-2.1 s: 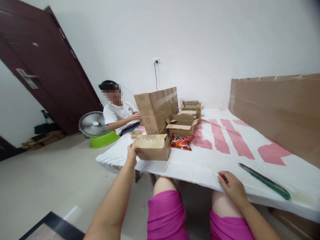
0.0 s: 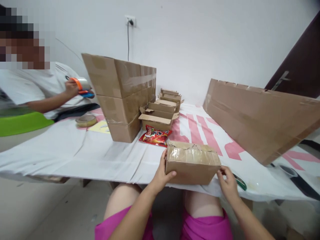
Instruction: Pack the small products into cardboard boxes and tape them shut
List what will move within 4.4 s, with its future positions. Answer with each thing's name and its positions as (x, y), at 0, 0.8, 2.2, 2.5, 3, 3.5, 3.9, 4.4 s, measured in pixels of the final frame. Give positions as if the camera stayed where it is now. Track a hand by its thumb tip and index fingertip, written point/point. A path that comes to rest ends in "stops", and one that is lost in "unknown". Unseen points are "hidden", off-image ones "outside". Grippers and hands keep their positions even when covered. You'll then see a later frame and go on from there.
green utility knife: (239, 181) (204, 142) (204, 149) (211, 149) (232, 147) (225, 167) (230, 181) (230, 181)
left hand: (175, 172)/(166, 149) (175, 172)/(169, 155) stops
right hand: (218, 170)/(216, 166) (209, 145)/(200, 140) (203, 151)/(193, 149) (208, 152)/(198, 150) (230, 150)/(216, 149) (227, 169)/(220, 160) (216, 146)/(212, 144) (195, 149)/(192, 150)

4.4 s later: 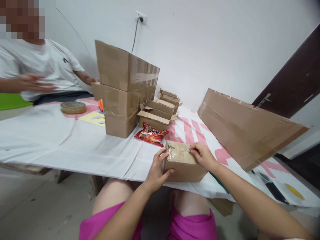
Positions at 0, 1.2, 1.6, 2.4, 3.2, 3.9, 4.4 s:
strip of clear tape: hidden hidden hidden (193, 149) (213, 156) (235, 191) (236, 185)
right hand: (192, 150)/(190, 151) (197, 148)/(195, 150) (193, 151)/(188, 148) (198, 152)/(196, 156) (217, 160)/(215, 162) (235, 198)/(238, 201) (235, 181)/(238, 186)

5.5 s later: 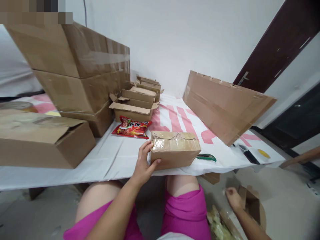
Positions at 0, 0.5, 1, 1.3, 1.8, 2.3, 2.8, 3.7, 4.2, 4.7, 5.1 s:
small taped cardboard box: (175, 150) (175, 150) (175, 150) (174, 150) (175, 149) (174, 154) (173, 155) (175, 156) (172, 151) (169, 153) (176, 150)
left hand: (159, 158)/(153, 144) (159, 158)/(153, 144) (159, 159)/(153, 144) (157, 159)/(148, 143) (157, 159)/(151, 145) (156, 159)/(150, 145) (147, 164)/(153, 151) (152, 162)/(153, 155) (151, 158)/(148, 145) (153, 158)/(137, 142) (154, 158)/(151, 147)

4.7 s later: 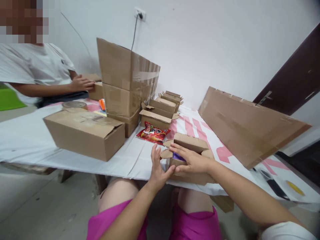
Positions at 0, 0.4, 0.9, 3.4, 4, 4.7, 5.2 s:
small taped cardboard box: (191, 163) (195, 162) (197, 162) hidden (146, 141) stops
purple tissue pack: (178, 157) (178, 157) (178, 157) (236, 162) (206, 177) (222, 153) (195, 168)
left hand: (174, 165)/(162, 147) (174, 165)/(172, 154) (175, 166)/(172, 153) unknown
right hand: (175, 172)/(169, 149) (193, 163)/(190, 161) (216, 155)/(215, 155) (232, 161)/(231, 157) (207, 176)/(207, 168) (213, 154)/(217, 148) (196, 172)/(200, 164)

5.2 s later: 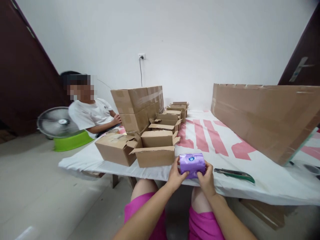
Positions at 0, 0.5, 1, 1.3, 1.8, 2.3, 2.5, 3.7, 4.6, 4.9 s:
purple tissue pack: (192, 165) (164, 170) (149, 164) (150, 165) (149, 164) (149, 165) (149, 165) (156, 155) (156, 149) (156, 148)
left hand: (187, 171)/(180, 157) (160, 175)/(154, 162) (146, 167)/(141, 158) (146, 168)/(140, 159) (146, 168)/(141, 159) (146, 168)/(141, 159) (146, 168)/(140, 159) (152, 157)/(149, 151) (155, 154)/(153, 148) (161, 156)/(159, 150)
right hand: (199, 170)/(203, 161) (194, 172)/(196, 165) (194, 171)/(194, 168) (194, 172)/(193, 170) (193, 172)/(192, 172) (191, 173)/(191, 174) stops

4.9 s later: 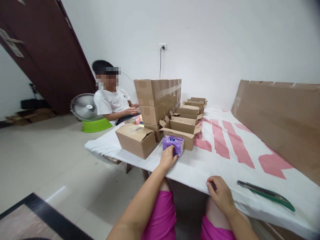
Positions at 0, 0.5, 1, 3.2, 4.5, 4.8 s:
green utility knife: (267, 195) (267, 195) (267, 195) (267, 195) (209, 146) (221, 150)
taped cardboard box with loose flap: (135, 140) (135, 140) (135, 140) (206, 165) (195, 165) (196, 165)
left hand: (176, 155)/(175, 148) (175, 156)/(177, 152) (162, 147)/(157, 139) (201, 164)/(203, 159) (181, 149)/(185, 147) (181, 149)/(184, 147)
right hand: (209, 182)/(208, 183) (208, 182)/(208, 184) (208, 182)/(208, 184) (227, 185)/(230, 173) (202, 151)/(194, 148) (215, 155)/(206, 151)

